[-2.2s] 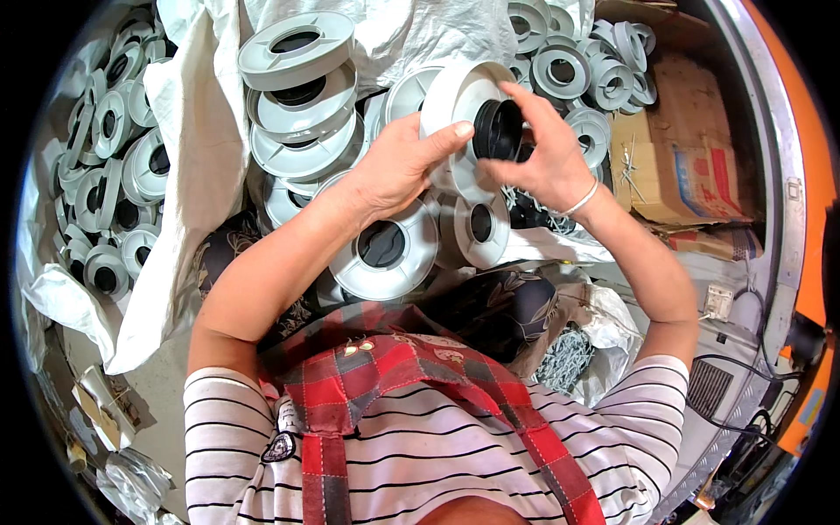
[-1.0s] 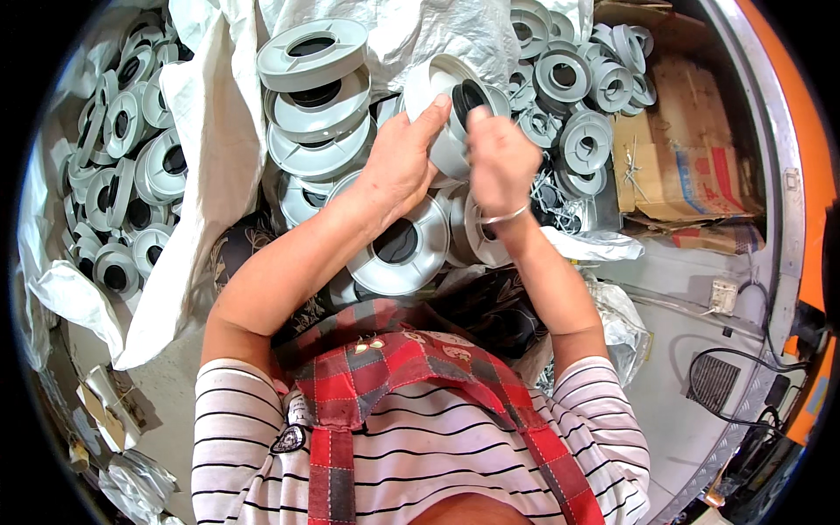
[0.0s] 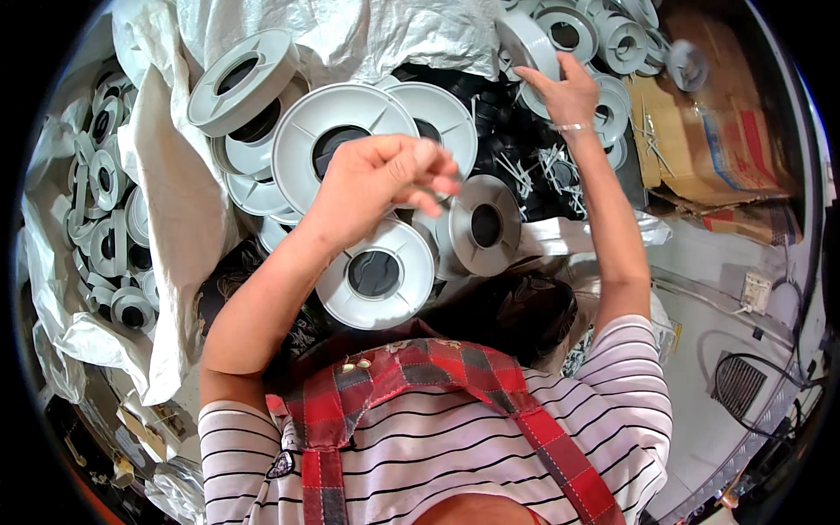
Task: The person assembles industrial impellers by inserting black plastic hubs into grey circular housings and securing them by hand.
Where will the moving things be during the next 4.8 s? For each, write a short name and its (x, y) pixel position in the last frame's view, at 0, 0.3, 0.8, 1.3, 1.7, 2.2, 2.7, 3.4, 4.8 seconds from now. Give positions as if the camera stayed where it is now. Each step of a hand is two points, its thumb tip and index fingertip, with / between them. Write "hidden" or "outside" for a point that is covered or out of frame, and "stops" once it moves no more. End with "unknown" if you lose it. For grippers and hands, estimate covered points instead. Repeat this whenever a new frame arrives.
grey circular housing: (344, 147) (344, 147) (344, 147) (344, 147) (344, 147) (344, 147) (434, 124) (114, 60) hidden
black plastic hub: (339, 148) (339, 148) (339, 148) (339, 148) (339, 148) (339, 148) (432, 125) hidden hidden
grey circular housing: (528, 47) (413, 107) (414, 107) (439, 131) (408, 167) (378, 140) (306, 154) (58, 164) hidden
black plastic hub: hidden hidden hidden (485, 122) (453, 169) (407, 139) (306, 146) hidden hidden
grey housing with black hub: (243, 81) (243, 81) (243, 81) (243, 81) (243, 81) (243, 81) (243, 81) (243, 81) (338, 87)
grey housing with black hub: (260, 126) (260, 126) (260, 126) (260, 126) (260, 126) (260, 126) (260, 126) (260, 126) (316, 135)
left hand: (417, 139)/(441, 154) (392, 103)/(421, 97) (379, 96)/(412, 104) (417, 121)/(446, 113) (386, 148)/(431, 141) (404, 178)/(416, 143) (343, 223)/(326, 152) unknown
right hand: (511, 80)/(536, 69) (515, 113)/(516, 102) (495, 149)/(501, 135) (480, 126)/(498, 81) (475, 197)/(439, 121) (475, 167)/(474, 153) (476, 77)/(434, 92) unknown

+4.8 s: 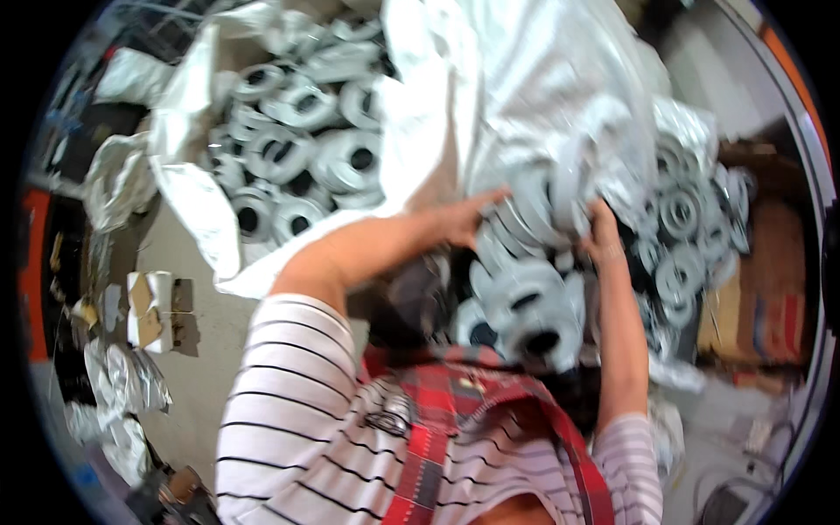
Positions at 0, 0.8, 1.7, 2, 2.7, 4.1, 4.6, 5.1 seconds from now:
grey housing with black hub: (570, 184) (583, 229) (700, 186) hidden hidden hidden hidden hidden
grey housing with black hub: (535, 203) (557, 230) (658, 175) hidden hidden hidden hidden hidden
grey housing with black hub: (525, 297) (525, 297) (556, 200) (408, 94) hidden hidden hidden hidden
bunch of grey housings with black hubs: (538, 341) (538, 341) (538, 341) (538, 341) (553, 325) (577, 324) (541, 231) hidden
left hand: (507, 188)/(506, 211) (504, 237)/(487, 210) (535, 170)/(515, 141) (378, 101)/(355, 68) (492, 350)/(512, 313) (551, 329)/(560, 302) (471, 229)/(458, 165) (357, 152)/(348, 118)
right hand: (587, 199)/(574, 197) (574, 188)/(600, 171) (687, 212)/(723, 171) unknown

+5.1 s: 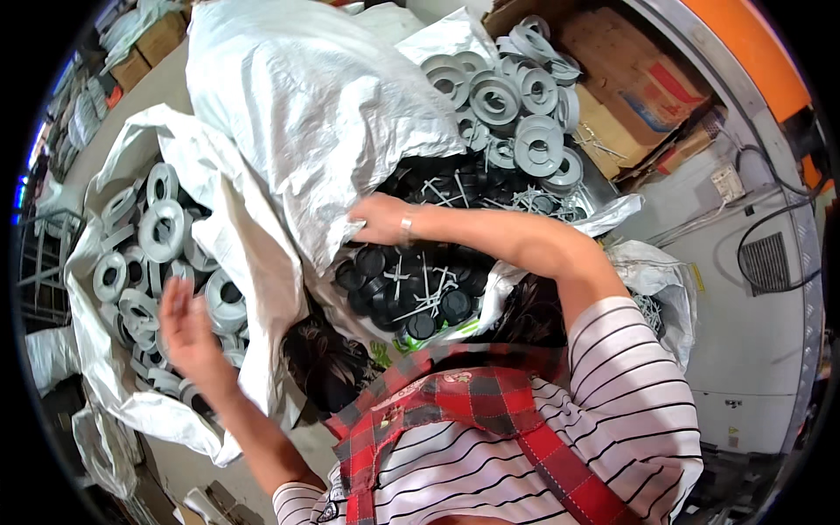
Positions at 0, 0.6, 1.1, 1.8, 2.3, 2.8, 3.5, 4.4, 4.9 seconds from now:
white woven sack: (308, 112) (376, 90) stops
grey circular housing: (495, 98) (500, 97) (490, 127) (435, 193) stops
grey circular housing: hidden hidden hidden (492, 95) (519, 118) (473, 235) stops
grey circular housing: (446, 87) (446, 87) (446, 87) (446, 87) (446, 87) (446, 87) (490, 136) (461, 181) (461, 181)
grey circular housing: hidden hidden hidden (534, 56) (534, 56) (534, 56) (534, 56) (520, 78) (503, 133)
left hand: (191, 304)/(173, 286) (366, 229)/(355, 212) (362, 236)/(354, 219) (357, 236)/(350, 219) (361, 229)/(354, 216) (371, 229)/(365, 212) (368, 233)/(362, 220) (359, 235)/(353, 222) (365, 230)/(353, 214)
right hand: (354, 236)/(349, 219) (506, 120)/(534, 98) (512, 141)/(515, 106) (502, 101)/(499, 73) (525, 125)/(525, 111) (494, 119)/(504, 114) (502, 142)/(504, 149) (533, 117)/(528, 101) (501, 188)/(501, 166)

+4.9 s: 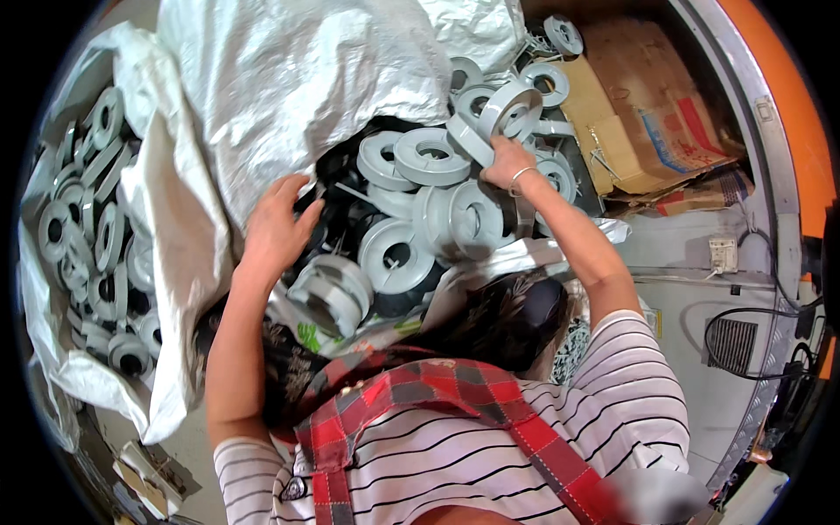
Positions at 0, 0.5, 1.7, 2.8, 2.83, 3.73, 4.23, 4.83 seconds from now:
white woven sack: (302, 79) (302, 79) (263, 86) (290, 140) stops
grey circular housing: (509, 113) (448, 172) hidden hidden hidden hidden hidden hidden
grey circular housing: hidden hidden (268, 198) (240, 223) (242, 223) (309, 267) (306, 264) (284, 245)
black plastic hub: hidden hidden hidden (397, 231) (398, 231) (334, 263) (340, 247) (285, 240)
left hand: (314, 203)/(302, 178) (329, 212)/(337, 210) (305, 217)/(284, 197) (266, 207)/(260, 215) (268, 208)/(263, 215) (304, 240)/(320, 243) (308, 252)/(321, 241) (303, 288)/(299, 232)
right hand: (487, 173)/(494, 147) (452, 211)/(458, 168) (349, 34)/(340, 38) (413, 250)/(416, 244) (413, 249)/(415, 244) (339, 284)/(332, 230) (329, 251)/(346, 244) (344, 303)/(363, 283)

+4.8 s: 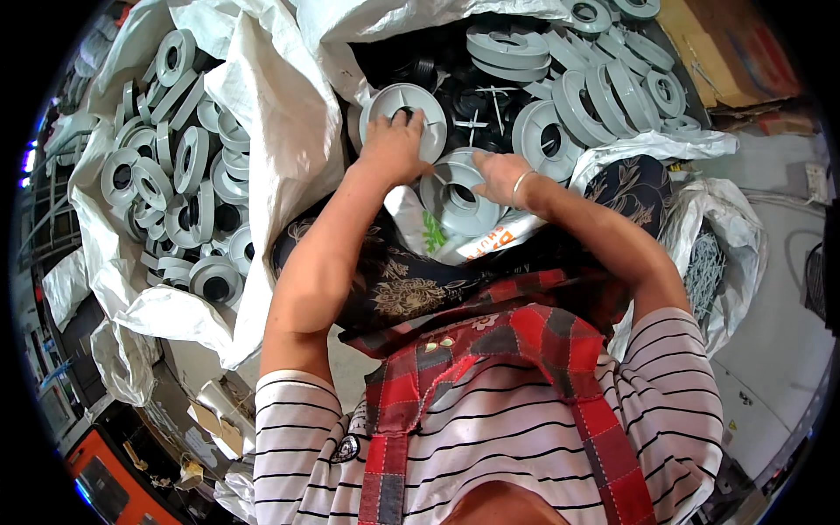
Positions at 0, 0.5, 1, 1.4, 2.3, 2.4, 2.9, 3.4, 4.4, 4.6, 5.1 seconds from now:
grey circular housing: (462, 192) (410, 78) (394, 87) (441, 126) (401, 116) (402, 118) hidden hidden hidden hidden hidden
black plastic hub: hidden hidden (470, 104) (467, 126) (400, 113) (403, 115) hidden hidden hidden hidden hidden
grey circular housing: (508, 43) (508, 43) (508, 43) (508, 43) (506, 44) (506, 42) (405, 97) (414, 61) (445, 108) (434, 85) (393, 86)
black plastic hub: hidden hidden hidden hidden hidden hidden hidden hidden (482, 108) (470, 108) (393, 81)
left hand: (426, 169)/(418, 111) (439, 118)/(420, 102) (423, 97)/(422, 108) (437, 106)/(449, 118) (421, 165)/(405, 109) (427, 158)/(406, 108) (396, 100)/(392, 87) (446, 77)/(403, 52) (465, 84)/(465, 97) (466, 85)/(459, 88) (453, 123)/(428, 76)
right hand: (470, 189)/(487, 169) (488, 122)/(493, 120) (477, 128)/(480, 125) (471, 151)/(474, 95) (491, 61)/(509, 41) (495, 67)/(513, 52) (477, 89)/(476, 101) (511, 117)/(517, 115) (487, 112)/(479, 65) (486, 80)/(490, 99) (488, 174)/(485, 133)

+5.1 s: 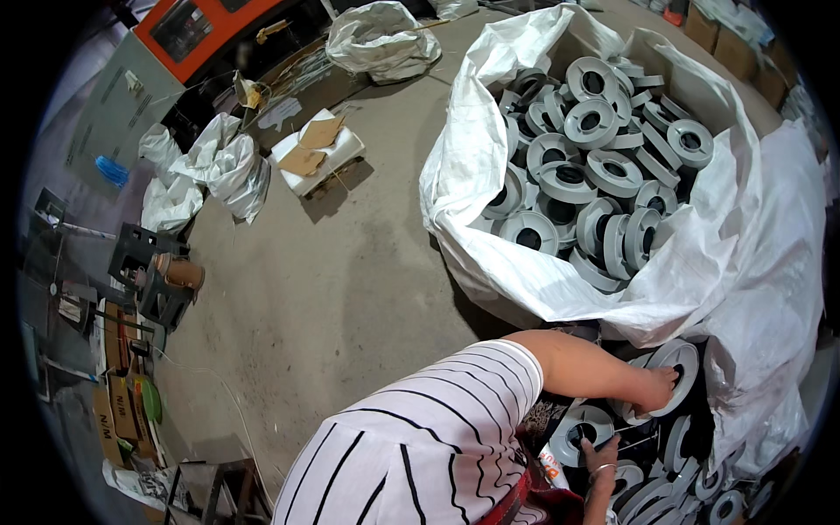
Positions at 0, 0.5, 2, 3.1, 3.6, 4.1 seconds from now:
black plastic hub: (675, 374) (672, 392) hidden hidden hidden hidden
grey circular housing: (581, 436) (651, 465) (696, 404) (685, 389) (682, 380) hidden
black plastic hub: hidden hidden hidden (670, 428) (679, 375) hidden
grey circular housing: (619, 483) (619, 483) (619, 483) hidden (617, 473) (659, 465)
left hand: (637, 417)/(671, 392) (626, 464)/(646, 452) (687, 433)/(690, 405) (673, 428)/(664, 423) (640, 415)/(677, 391) (676, 428)/(676, 425)
right hand: (590, 443)/(620, 434) (656, 461)/(646, 460) (590, 471)/(599, 469) (671, 433)/(657, 437) (611, 465)/(634, 474) (684, 489)/(672, 469)

